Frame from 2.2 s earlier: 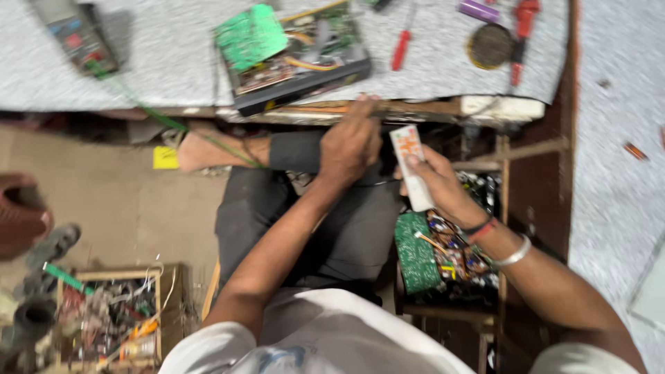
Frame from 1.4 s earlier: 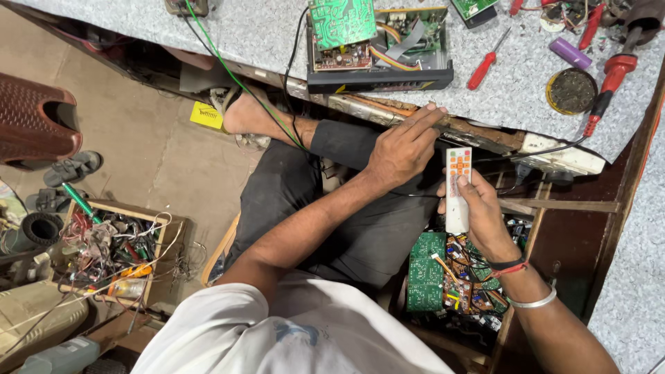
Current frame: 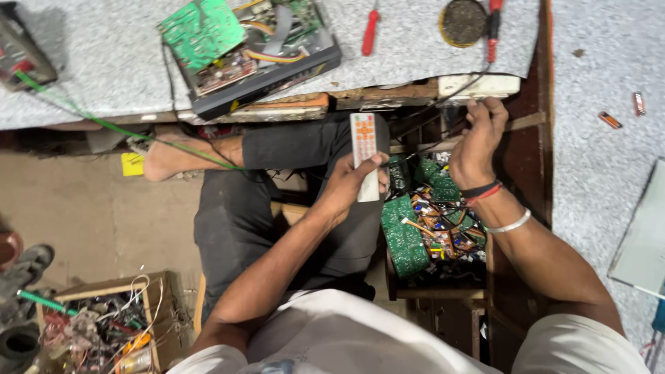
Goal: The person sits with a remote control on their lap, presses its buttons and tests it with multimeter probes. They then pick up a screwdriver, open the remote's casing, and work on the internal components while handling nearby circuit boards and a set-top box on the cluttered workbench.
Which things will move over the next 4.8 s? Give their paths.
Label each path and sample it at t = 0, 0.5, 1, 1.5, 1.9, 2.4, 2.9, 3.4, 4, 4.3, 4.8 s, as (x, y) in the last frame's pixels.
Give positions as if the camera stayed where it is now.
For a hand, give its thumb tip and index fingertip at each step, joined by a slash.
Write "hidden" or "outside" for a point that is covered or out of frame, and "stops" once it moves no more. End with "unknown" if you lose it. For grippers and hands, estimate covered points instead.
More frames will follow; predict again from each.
white remote control with orange buttons: (365, 157) (377, 158) (397, 165) (405, 174) (392, 201) (264, 237) (178, 233) (137, 193) (294, 179) stops
black two-pin plug with cord: (473, 107) (455, 117) (452, 139) (424, 137) (413, 125) (407, 146) (490, 135) (402, 65) (418, 110) (404, 133) (399, 140)
left hand: (377, 157)/(386, 161) (392, 160)/(398, 164) (408, 166)/(415, 170) (415, 181)/(417, 176) (401, 206)/(404, 195) (287, 227)/(297, 220) (218, 218)/(229, 197) (182, 183)/(194, 169) (309, 184)/(315, 178) (310, 191)/(312, 182) (313, 192)/(316, 181)
right hand: (474, 108)/(484, 102) (461, 115)/(448, 124) (456, 126)/(445, 137) (428, 143)/(406, 139) (417, 125)/(395, 129) (415, 145)/(390, 141) (502, 136)/(479, 123) (419, 69)/(388, 65) (425, 119)/(401, 112) (410, 140)/(393, 139) (404, 147)/(386, 150)

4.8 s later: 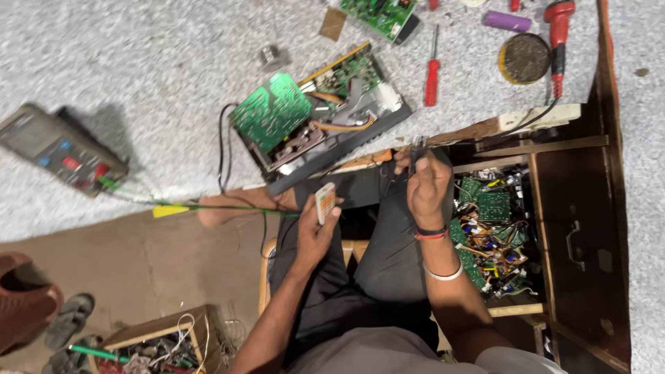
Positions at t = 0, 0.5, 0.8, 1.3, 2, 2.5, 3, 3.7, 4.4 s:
white remote control with orange buttons: (325, 204) (314, 216) (325, 206) (174, 150) (193, 110) stops
black two-pin plug with cord: (419, 154) (385, 186) (372, 187) (373, 178) (372, 177) (374, 178) (380, 181) (396, 195) (396, 195)
square green circuit board: (271, 111) (271, 111) (271, 111) (271, 111) (271, 111) (271, 111) (276, 137) (284, 138) (287, 142)
left hand: (337, 209)/(337, 196) (319, 213)/(326, 205) (328, 199)/(335, 195) (188, 142)/(162, 127) (225, 125)/(182, 96) (278, 158)/(246, 97) (284, 163)/(255, 97) (295, 160)/(258, 107) (299, 169)/(261, 110)
right hand: (424, 160)/(405, 162) (379, 191)/(371, 187) (362, 190)/(358, 188) (364, 179)/(360, 178) (362, 180)/(358, 178) (367, 181)/(362, 179) (367, 184)/(365, 176) (367, 111)/(367, 91) (370, 120)/(370, 106)

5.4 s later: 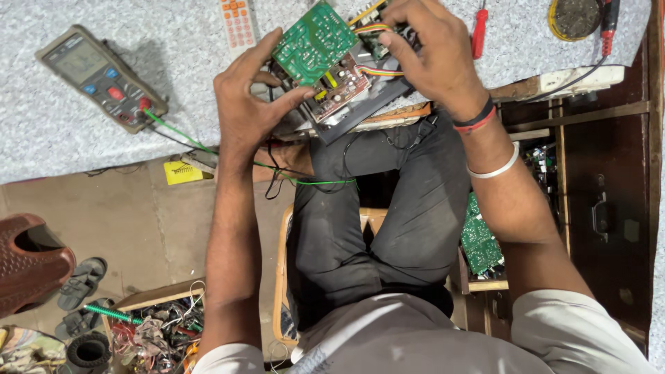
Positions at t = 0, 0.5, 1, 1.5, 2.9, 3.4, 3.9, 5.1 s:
square green circuit board: (315, 44) (293, 21) (292, 18) (292, 18) (238, 45) (236, 46) (224, 83) (387, 220)
small green circuit board with rainbow wires: outside outside outside outside hidden hidden (553, 180) (473, 240)
left hand: (314, 96)/(278, 31) (300, 62)/(257, 5) (279, 51)/(275, 38) (287, 46)/(278, 57) (177, 47)/(188, 68) (170, 66)/(183, 77) (147, 5)/(137, 48) (479, 257)/(462, 178)

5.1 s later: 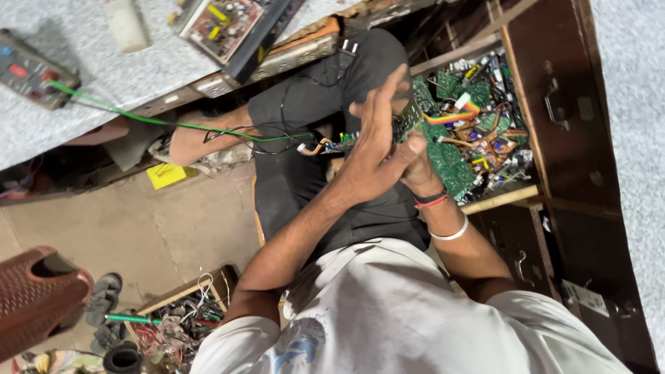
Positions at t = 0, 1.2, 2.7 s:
black two-pin plug with cord: (347, 55) (311, 125) (588, 75)
square green circuit board: (345, 143) hidden (516, 143)
green test lead with red probe: (192, 127) (192, 127) (240, 160)
left hand: (424, 143)/(395, 72) (317, 142)/(308, 115) (134, 176)/(146, 192)
right hand: (396, 146)/(377, 102) (477, 118)/(535, 80) (585, 70)/(576, 75)

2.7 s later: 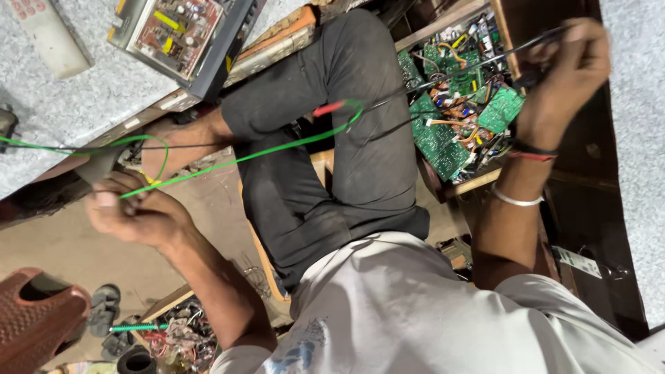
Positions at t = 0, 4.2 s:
open black set-top box: (187, 23) outside
green test lead with red probe: (223, 164) (247, 144)
left hand: (113, 194)/(128, 207) (232, 59)/outside
right hand: (567, 30)/(559, 35) outside

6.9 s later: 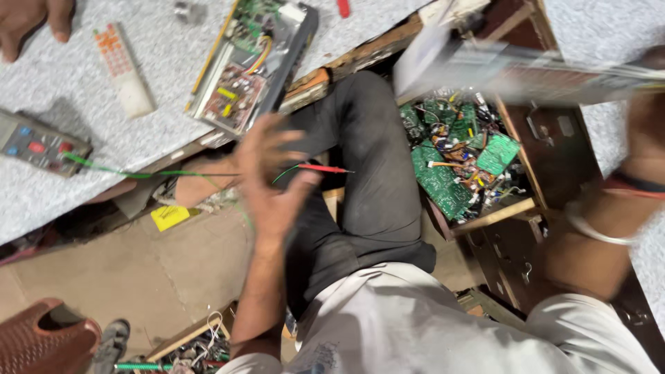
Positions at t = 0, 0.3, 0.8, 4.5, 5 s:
white set-top box cover with colorful label: hidden (267, 147) (186, 78) (249, 77) (248, 76)
left hand: (315, 176)/(264, 127) (294, 165)/(268, 147) (214, 44)/(197, 26) (202, 112)/(173, 100) (198, 111)/(170, 100)

